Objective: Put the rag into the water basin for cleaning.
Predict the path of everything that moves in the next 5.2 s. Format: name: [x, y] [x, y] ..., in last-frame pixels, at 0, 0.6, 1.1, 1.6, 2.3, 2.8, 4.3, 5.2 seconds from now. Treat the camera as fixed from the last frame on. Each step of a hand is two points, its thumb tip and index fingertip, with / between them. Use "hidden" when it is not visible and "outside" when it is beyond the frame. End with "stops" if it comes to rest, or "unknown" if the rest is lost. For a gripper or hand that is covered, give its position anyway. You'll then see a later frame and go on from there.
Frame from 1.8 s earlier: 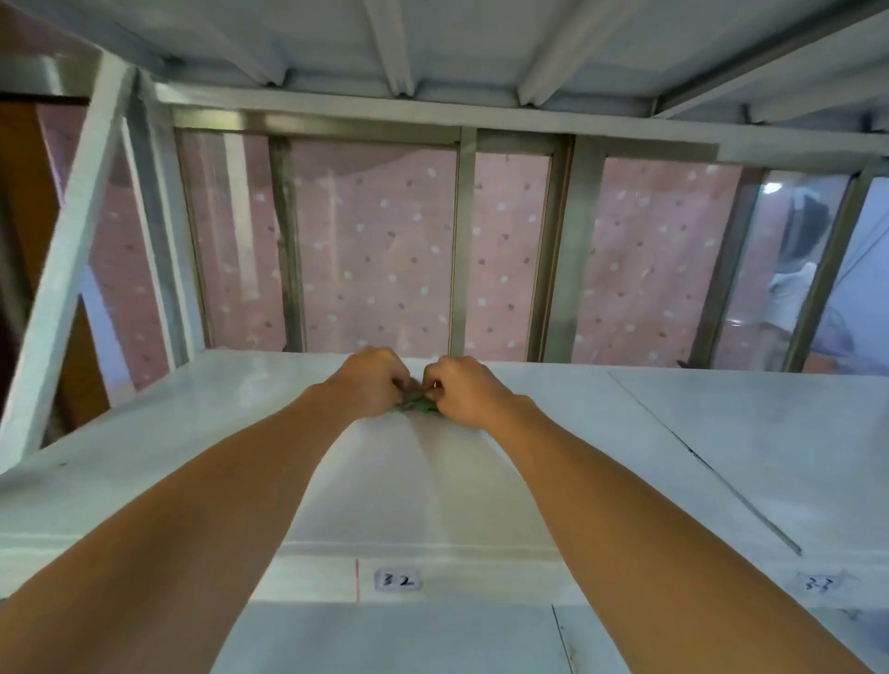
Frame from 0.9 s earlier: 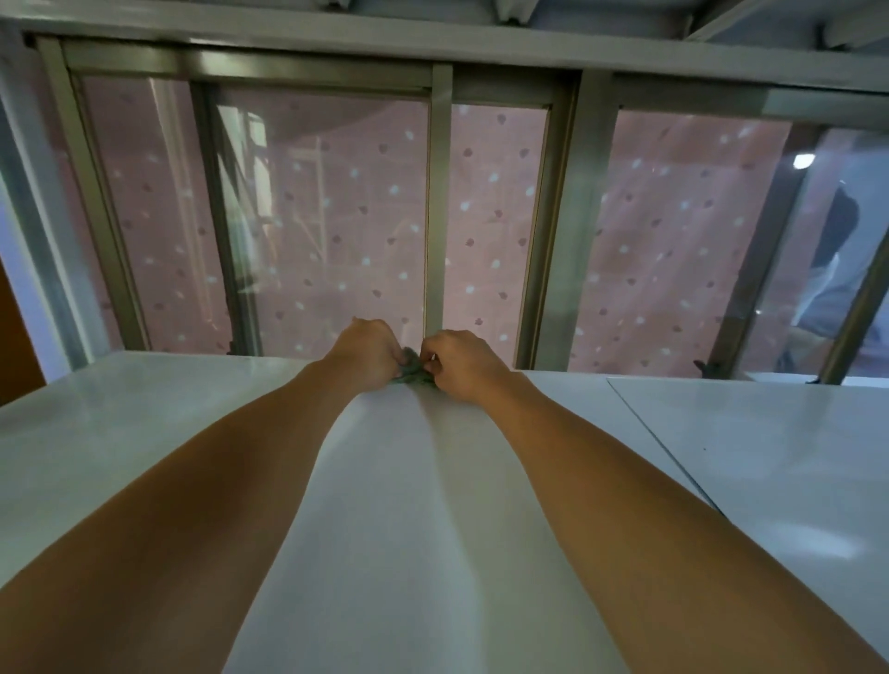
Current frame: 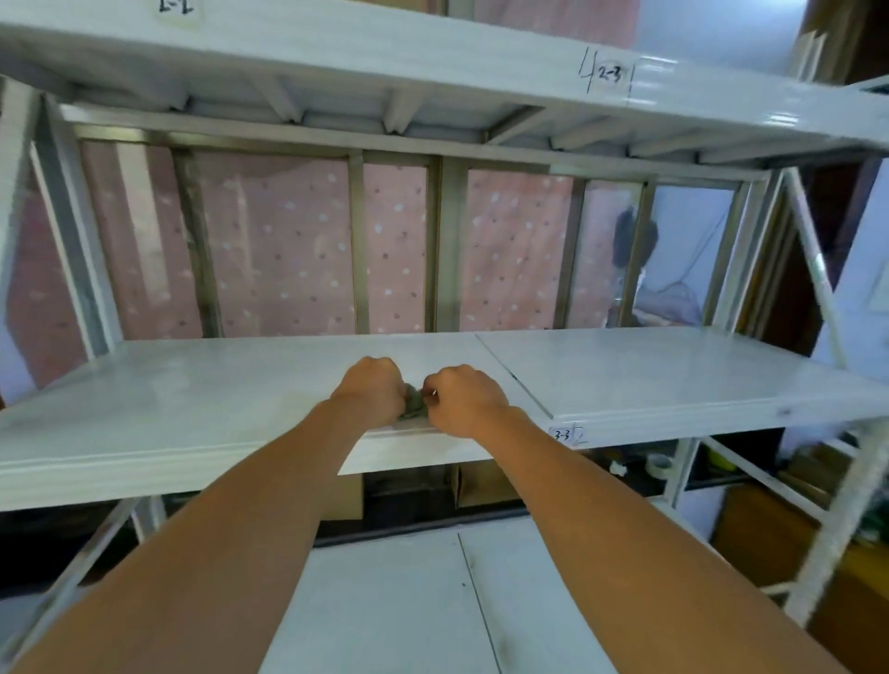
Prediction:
green rag: [414, 403] [423, 401] [447, 359] [445, 333] [478, 347] [519, 395] [514, 335] [562, 344]
left hand: [404, 396]/[393, 408] [414, 393]/[410, 405] [439, 356]/[436, 362] [440, 329]/[436, 334] [471, 346]/[465, 348] [511, 391]/[501, 402] [511, 333]/[505, 339] [559, 342]/[552, 346]
right hand: [430, 397]/[426, 399] [437, 394]/[437, 396] [457, 356]/[452, 359] [452, 327]/[449, 331] [487, 343]/[488, 344] [533, 394]/[531, 395] [524, 329]/[520, 331] [571, 340]/[566, 341]

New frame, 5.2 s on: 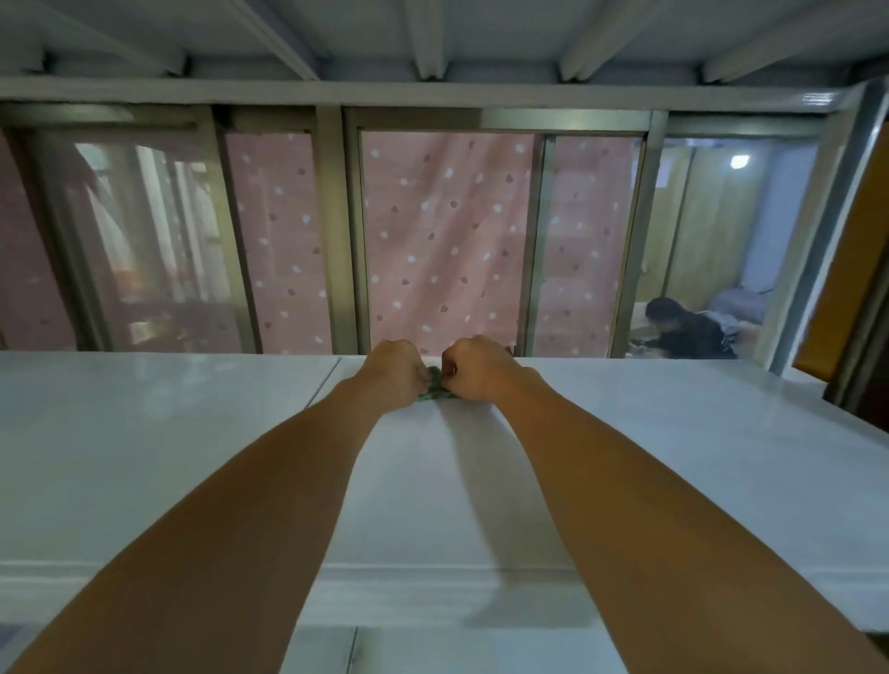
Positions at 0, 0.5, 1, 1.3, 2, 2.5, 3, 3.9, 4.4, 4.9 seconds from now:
green rag: [435, 385] [424, 487] [457, 555] [509, 542] [525, 422] [506, 363] [558, 360] [707, 475] [874, 571] [771, 472]
left hand: [426, 383]/[422, 386] [411, 488]/[408, 487] [440, 561]/[443, 541] [498, 533]/[482, 540] [524, 415]/[501, 424] [507, 363]/[494, 369] [559, 357]/[542, 361] [720, 473]/[680, 490] [860, 551]/[868, 594] [769, 474]/[741, 471]
right hand: [445, 381]/[445, 380] [443, 482]/[446, 485] [486, 549]/[479, 535] [539, 527]/[525, 522] [540, 413]/[525, 417] [522, 355]/[517, 358] [570, 353]/[565, 351] [734, 469]/[710, 467] [872, 556]/[845, 550] [795, 467]/[767, 463]

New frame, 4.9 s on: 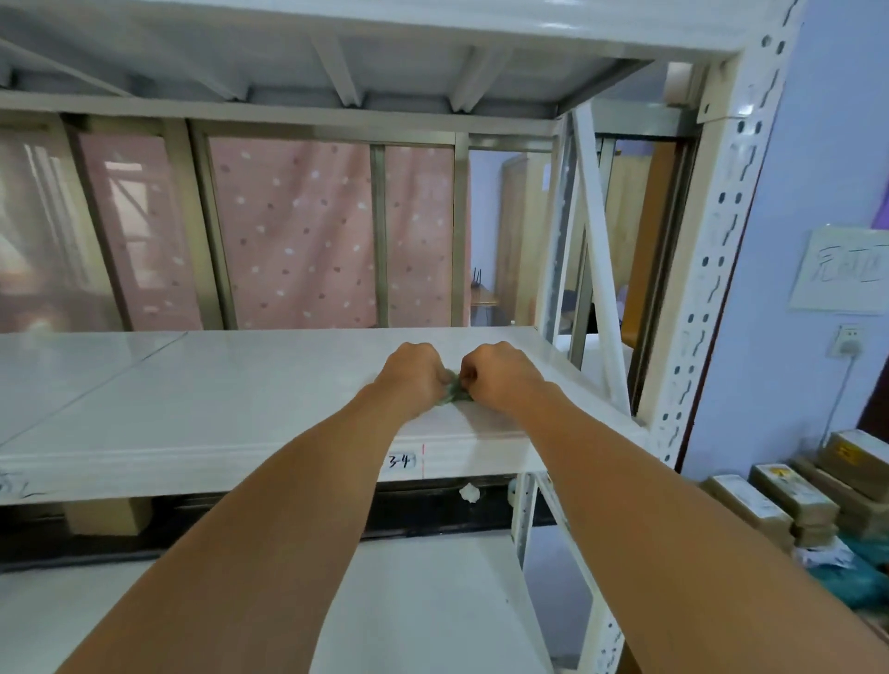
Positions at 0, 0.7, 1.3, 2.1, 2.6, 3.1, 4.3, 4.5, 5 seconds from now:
green rag: [456, 388] [457, 328] [481, 331] [533, 401] [585, 412] [556, 371] [504, 308] [499, 298] [509, 301]
left hand: [449, 387]/[441, 389] [457, 322]/[451, 327] [477, 329]/[471, 330] [525, 399]/[517, 392] [575, 409]/[569, 414] [544, 369]/[544, 368] [496, 305]/[495, 306] [493, 293]/[492, 296] [489, 284]/[501, 279]
right hand: [467, 382]/[459, 383] [468, 327]/[463, 326] [494, 325]/[494, 321] [548, 393]/[557, 394] [610, 408]/[603, 393] [570, 367]/[561, 363] [516, 299]/[512, 303] [512, 290]/[512, 294] [513, 279]/[513, 292]

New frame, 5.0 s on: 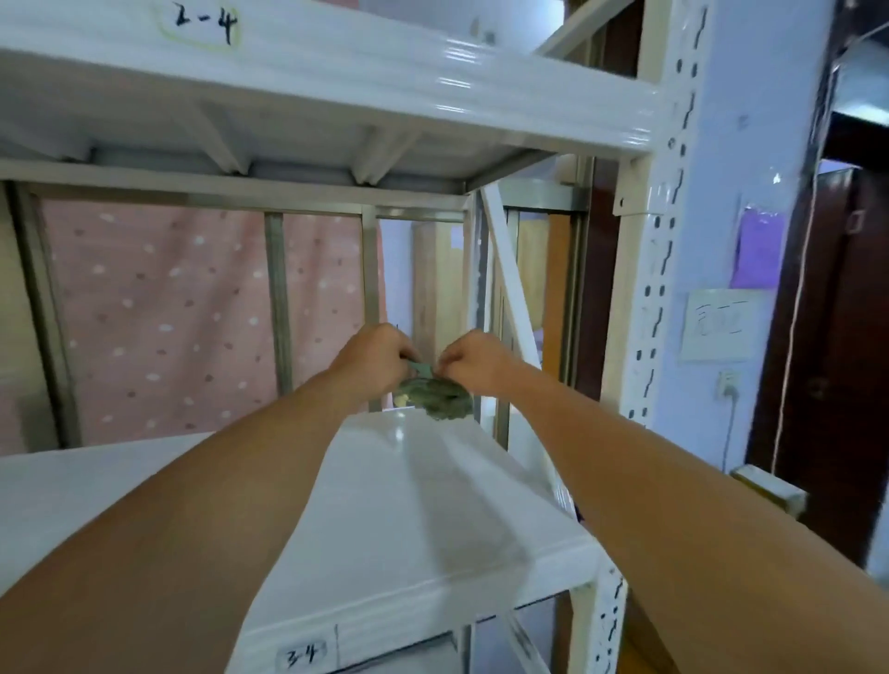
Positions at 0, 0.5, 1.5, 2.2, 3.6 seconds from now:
green rag: [433, 392] [588, 487] outside outside outside
left hand: [409, 374]/[422, 366] [569, 419]/[577, 410] outside outside outside
right hand: [436, 367]/[437, 381] [586, 454]/[588, 459] outside outside outside

